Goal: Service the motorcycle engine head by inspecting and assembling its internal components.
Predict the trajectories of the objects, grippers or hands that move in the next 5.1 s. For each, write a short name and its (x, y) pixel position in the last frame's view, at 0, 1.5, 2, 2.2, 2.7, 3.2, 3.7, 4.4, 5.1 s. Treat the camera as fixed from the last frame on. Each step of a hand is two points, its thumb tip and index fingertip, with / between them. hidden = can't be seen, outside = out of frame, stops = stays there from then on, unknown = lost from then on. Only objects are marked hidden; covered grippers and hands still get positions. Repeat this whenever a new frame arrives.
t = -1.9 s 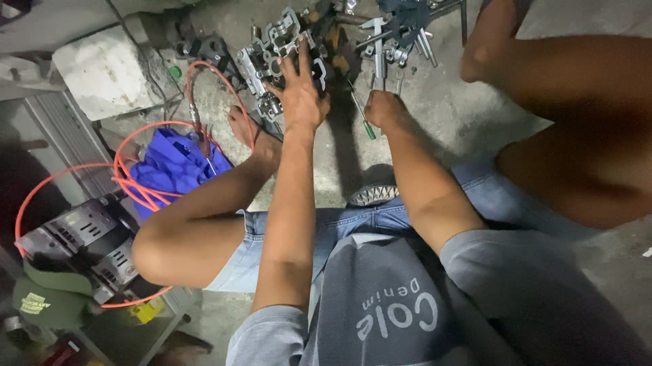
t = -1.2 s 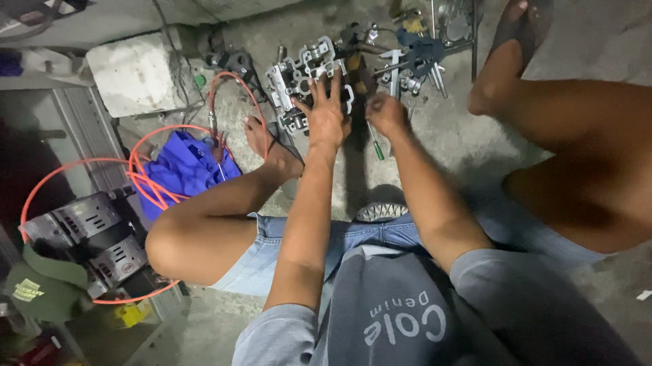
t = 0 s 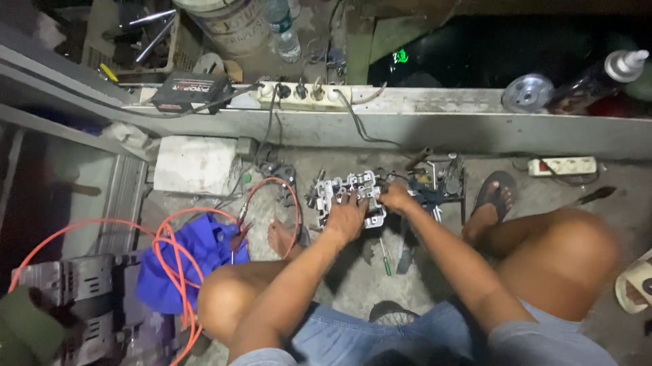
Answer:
left hand: (356, 223)/(364, 203) (372, 227)/(371, 190) (367, 229)/(369, 191) (366, 230)/(367, 193) (366, 230)/(365, 194) (364, 229)/(366, 193) (362, 212)/(375, 195) (358, 221)/(375, 195) (352, 221)/(374, 194)
right hand: (374, 195)/(386, 192) (394, 220)/(377, 192) (391, 227)/(377, 203) (391, 224)/(375, 199) (400, 223)/(374, 195) (400, 218)/(372, 194) (404, 196)/(389, 176) (402, 198)/(381, 177) (397, 215)/(384, 181)

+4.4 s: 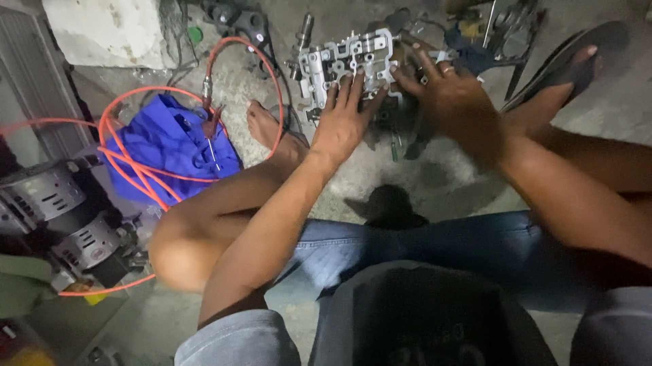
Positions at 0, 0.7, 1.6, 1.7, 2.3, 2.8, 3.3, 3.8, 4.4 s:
left hand: (359, 122)/(385, 87) (350, 122)/(385, 85) (364, 128)/(384, 89) (367, 123)/(384, 92) (373, 117)/(387, 88) (379, 118)/(388, 87) (377, 114)/(384, 94) (365, 124)/(384, 105) (350, 113)/(352, 110)
right hand: (427, 99)/(397, 68) (414, 123)/(403, 76) (403, 112)/(396, 76) (409, 104)/(391, 82) (420, 111)/(390, 69) (420, 118)/(396, 72) (418, 115)/(400, 85) (410, 119)/(391, 88) (412, 105)/(392, 78)

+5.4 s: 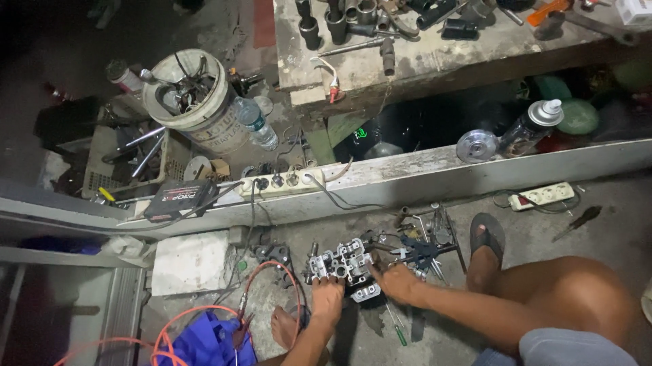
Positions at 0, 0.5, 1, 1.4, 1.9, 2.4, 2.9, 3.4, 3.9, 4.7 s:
left hand: (336, 295)/(339, 285) (338, 301)/(341, 286) (340, 304)/(351, 289) (346, 299)/(351, 290) (345, 302)/(351, 289) (340, 301)/(350, 276) (339, 309)/(355, 278) (344, 302)/(351, 287) (343, 304)/(351, 288) (340, 312)/(350, 290)

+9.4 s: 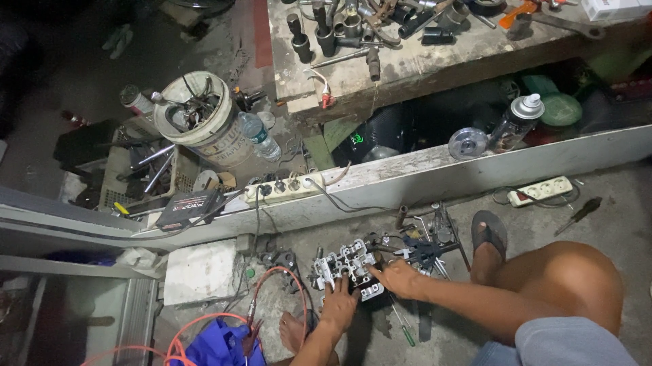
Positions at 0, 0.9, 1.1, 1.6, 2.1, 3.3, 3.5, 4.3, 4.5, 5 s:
left hand: (350, 309)/(356, 291) (354, 301)/(358, 290) (349, 302)/(356, 292) (348, 304)/(357, 289) (356, 311)/(357, 290) (350, 302)/(327, 281) (343, 299)/(328, 291) (339, 305)/(327, 304) stops
right hand: (402, 279)/(368, 266) (402, 285)/(380, 275) (401, 318)/(400, 310) (409, 301)/(385, 278) (394, 288)/(380, 280) (396, 317)/(381, 288) (393, 308)/(394, 303) (388, 305)/(386, 290) (390, 300)/(386, 286) (403, 271)/(402, 264)

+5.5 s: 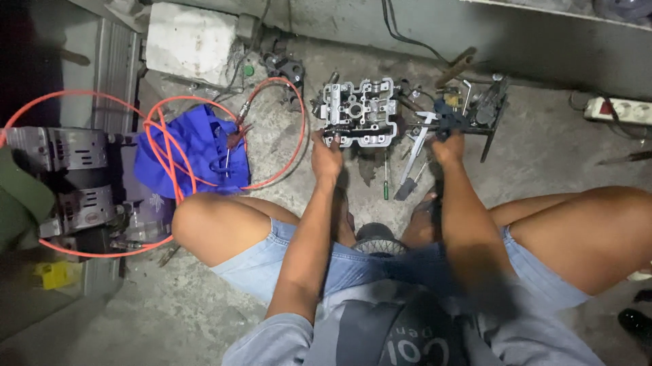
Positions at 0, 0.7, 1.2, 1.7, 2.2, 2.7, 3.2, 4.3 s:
dark blue-gray sandpaper piece: (448, 120) (395, 120) (381, 114) (382, 111) (388, 109) (389, 107) (384, 108) (375, 102)
right hand: (437, 140)/(453, 128) (387, 126)/(394, 114) (372, 129)/(373, 125) (379, 132)/(376, 122) (379, 116)/(382, 110) (375, 121)/(406, 101) (374, 119)/(403, 97) (374, 122)/(375, 106)

